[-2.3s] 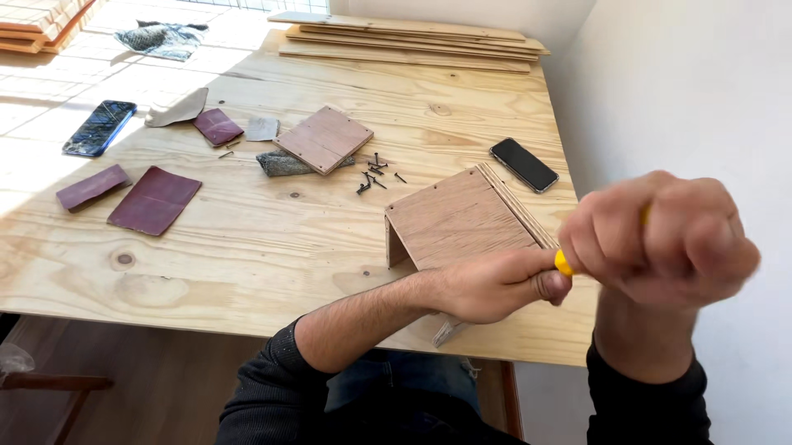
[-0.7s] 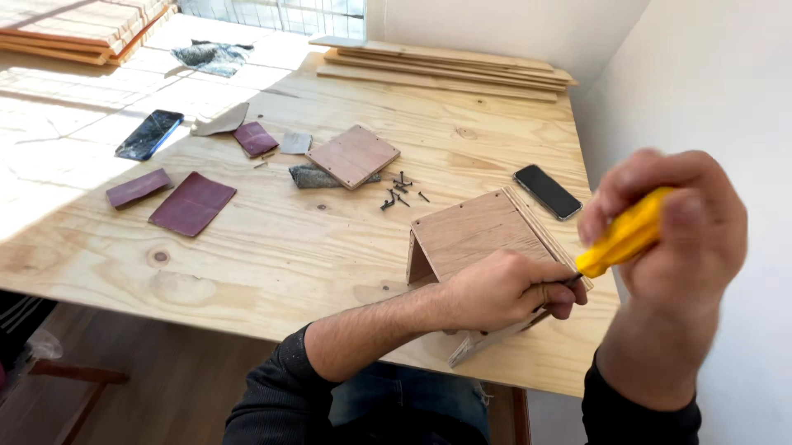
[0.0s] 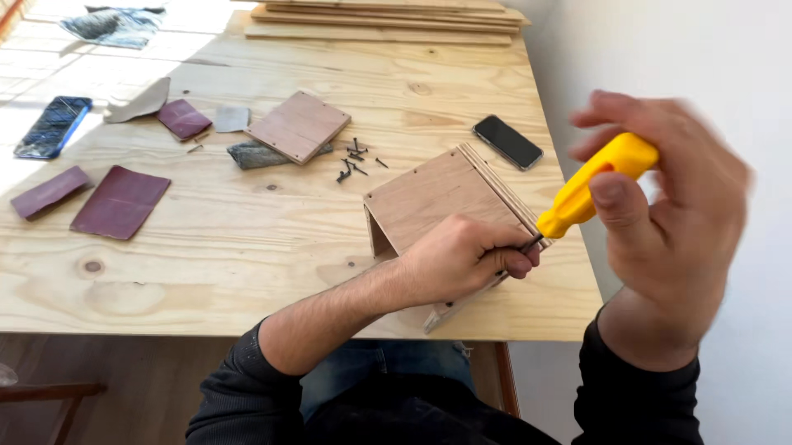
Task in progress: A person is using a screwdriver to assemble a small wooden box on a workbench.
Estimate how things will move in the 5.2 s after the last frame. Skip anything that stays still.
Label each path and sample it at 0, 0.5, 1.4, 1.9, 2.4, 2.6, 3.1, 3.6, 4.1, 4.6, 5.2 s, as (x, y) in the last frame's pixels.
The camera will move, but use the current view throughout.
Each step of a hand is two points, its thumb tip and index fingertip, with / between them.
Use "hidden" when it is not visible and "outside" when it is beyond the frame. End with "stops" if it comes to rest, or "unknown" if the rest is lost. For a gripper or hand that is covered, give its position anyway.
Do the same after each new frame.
yellow-handled screwdriver: (582, 198) (595, 203) (601, 242) (596, 230) (577, 233) (585, 192) (590, 189) (581, 197) (589, 213) (600, 203) (590, 195)
left hand: (528, 258)/(537, 261) (535, 265)/(538, 260) (529, 267)/(539, 269) (529, 265)/(540, 267) (545, 247)/(564, 262) (540, 238)/(553, 249) (544, 247)/(553, 244) (539, 250)/(551, 249) (544, 251)/(555, 246) (543, 250)/(557, 238) (540, 254)/(551, 249)
right hand: (603, 177)/(600, 111) (617, 197)/(581, 151) (709, 262)/(662, 199) (698, 221)/(650, 180) (709, 157)/(640, 181) (607, 156)/(667, 130) (660, 182)/(668, 126) (590, 197)/(610, 126) (615, 177)/(638, 143) (663, 161)/(644, 133) (653, 149)/(626, 135)

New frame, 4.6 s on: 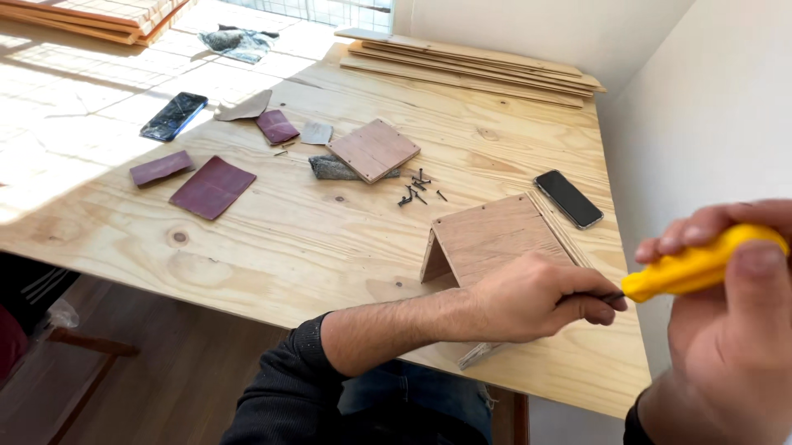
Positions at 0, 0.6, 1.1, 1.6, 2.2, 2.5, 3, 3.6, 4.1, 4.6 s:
yellow-handled screwdriver: (681, 272) (673, 262) (676, 261) (674, 272) (678, 257) (691, 260) (686, 262) (685, 270) (685, 255) (692, 260)
partly assembled plywood box: (505, 257) (514, 257) (535, 259) (546, 255) (561, 255) (547, 258) (532, 257) (530, 260) (536, 258) (537, 261)
small dark screw: hidden hidden hidden hidden (611, 301) (583, 312) stops
left hand: (607, 309)/(622, 301) (604, 312)/(615, 310) (603, 320)/(610, 309) (607, 330)/(601, 311) (600, 323)/(595, 307) (569, 327)/(588, 312) (571, 332)/(568, 323) (575, 338)/(556, 316) (571, 334)/(558, 316) (578, 340)/(556, 312)
right hand: (752, 244)/(732, 217) (746, 231)/(716, 215) (752, 220)/(735, 208) (669, 259)/(726, 216) (708, 271)/(751, 200) (709, 271)/(753, 202) (679, 278)/(765, 224) (746, 283)/(751, 224) (688, 255)/(767, 203) (741, 266)/(780, 198)

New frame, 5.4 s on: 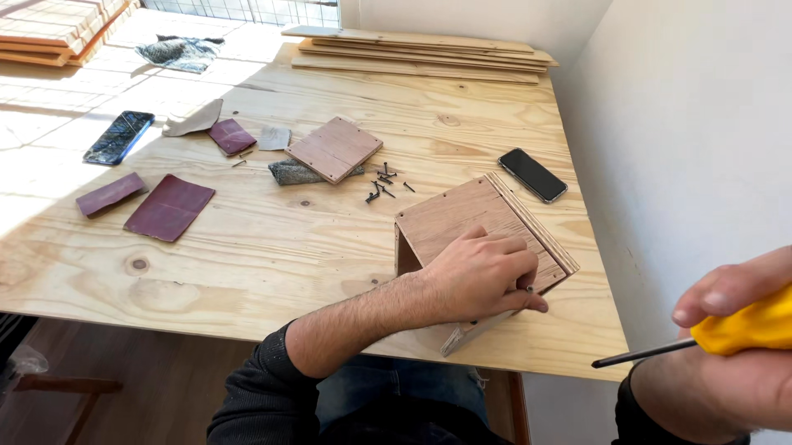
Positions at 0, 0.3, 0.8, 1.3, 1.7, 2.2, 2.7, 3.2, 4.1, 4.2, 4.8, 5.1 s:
yellow-handled screwdriver: (724, 331) (708, 303) (638, 256) (551, 245) (546, 252) (524, 259) (549, 258) (548, 293) (555, 291) (538, 281) (545, 276) (525, 249)
partly assembled plywood box: (480, 245) (472, 251) stops
small dark screw: (530, 290) (446, 249) (369, 211) stops
left hand: (545, 305)/(517, 283) (451, 199)/(436, 197) (372, 201)/(364, 205) (406, 203)/(402, 206) (431, 278)/(426, 253) (488, 344)/(466, 296) stops
right hand: outside/(752, 292) outside/(745, 234) (719, 211)/(677, 200) (591, 213)/(590, 181) (583, 222)/(586, 190) (548, 240)/(538, 214) (616, 214)/(582, 233) (617, 283)/(575, 270) (604, 337)/(585, 249) (557, 293)/(564, 236) (548, 252)/(608, 210) (563, 263)/(559, 214)

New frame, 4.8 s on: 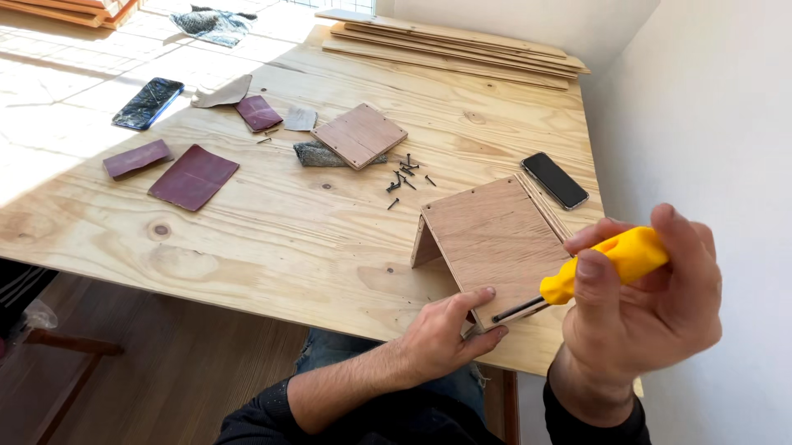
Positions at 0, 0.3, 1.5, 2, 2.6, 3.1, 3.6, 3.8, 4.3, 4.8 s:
yellow-handled screwdriver: (582, 274) (569, 245) (584, 278) (580, 262) (586, 275) (596, 293) (590, 266) (623, 301) (629, 273) (618, 247)
right hand: (587, 251)/(655, 215) (607, 262)/(609, 213) (608, 263)/(636, 223) (650, 256)/(617, 231) (642, 272)/(594, 228) (657, 280)/(603, 248) (681, 238)/(600, 224) (742, 294)/(631, 264) (760, 279)/(645, 216) (714, 246)/(628, 179)

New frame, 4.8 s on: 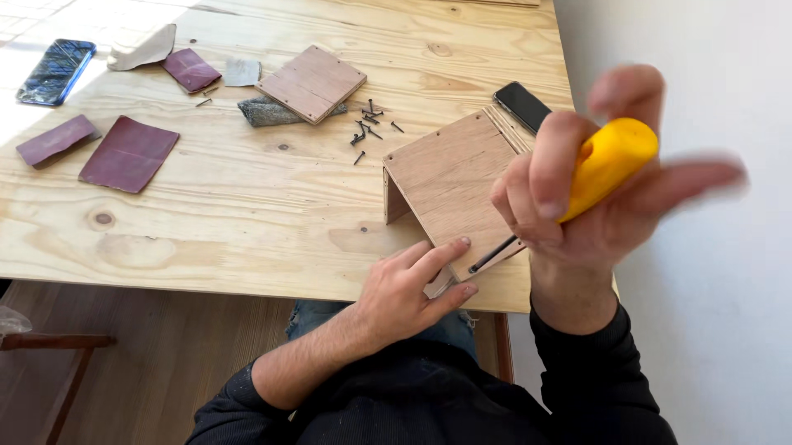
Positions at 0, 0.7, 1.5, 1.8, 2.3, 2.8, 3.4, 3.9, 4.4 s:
yellow-handled screwdriver: (589, 180) (565, 199) (545, 220) (577, 232) (572, 209) (578, 227) (568, 214) (575, 211) (566, 218)
left hand: (472, 288)/(463, 241) (480, 272)/(476, 257) (489, 268)/(475, 263) (491, 269)/(479, 259) (481, 273)/(478, 267) (482, 270)/(474, 267) (486, 274)/(475, 266) (480, 271)/(473, 267) (482, 268)/(472, 268)
right hand: (700, 166)/(599, 94) (650, 185)/(574, 101) (570, 263)/(589, 163) (641, 227)/(674, 164) (628, 206)/(641, 155) (629, 258)/(671, 178) (613, 228)/(659, 178) (612, 203)/(689, 146) (535, 213)/(639, 167)

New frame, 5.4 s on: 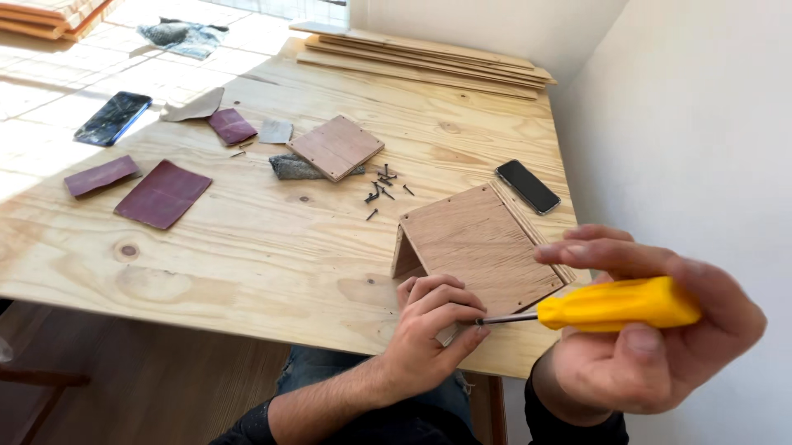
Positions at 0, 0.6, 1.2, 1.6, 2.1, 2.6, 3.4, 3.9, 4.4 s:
yellow-handled screwdriver: (594, 308) (579, 289) (677, 367) (709, 357) (587, 312) (578, 306) (563, 278) (586, 329) (567, 289)
partly assembled plywood box: (478, 255) (474, 255) (477, 259) (483, 254) (477, 261) (477, 261) (466, 234) (489, 278) (483, 270)
small dark screw: (479, 321) (478, 323) (472, 328) (473, 323) hidden hidden (356, 207) stops
left hand: (489, 327)/(483, 318) (490, 327)/(482, 318) (503, 341)/(466, 329) (497, 334)/(464, 327) (387, 219)/(368, 225) (367, 193)/(362, 201) (446, 262)/(443, 247) (391, 207)/(402, 209) (394, 216)/(398, 223)
right hand: (639, 316)/(681, 265) (603, 282)/(670, 236) outside/(746, 379) (774, 370)/(745, 326) (558, 304)/(577, 271) (557, 293)/(566, 268) (543, 259)/(556, 234) (574, 236)/(537, 235) (533, 239)/(532, 241)

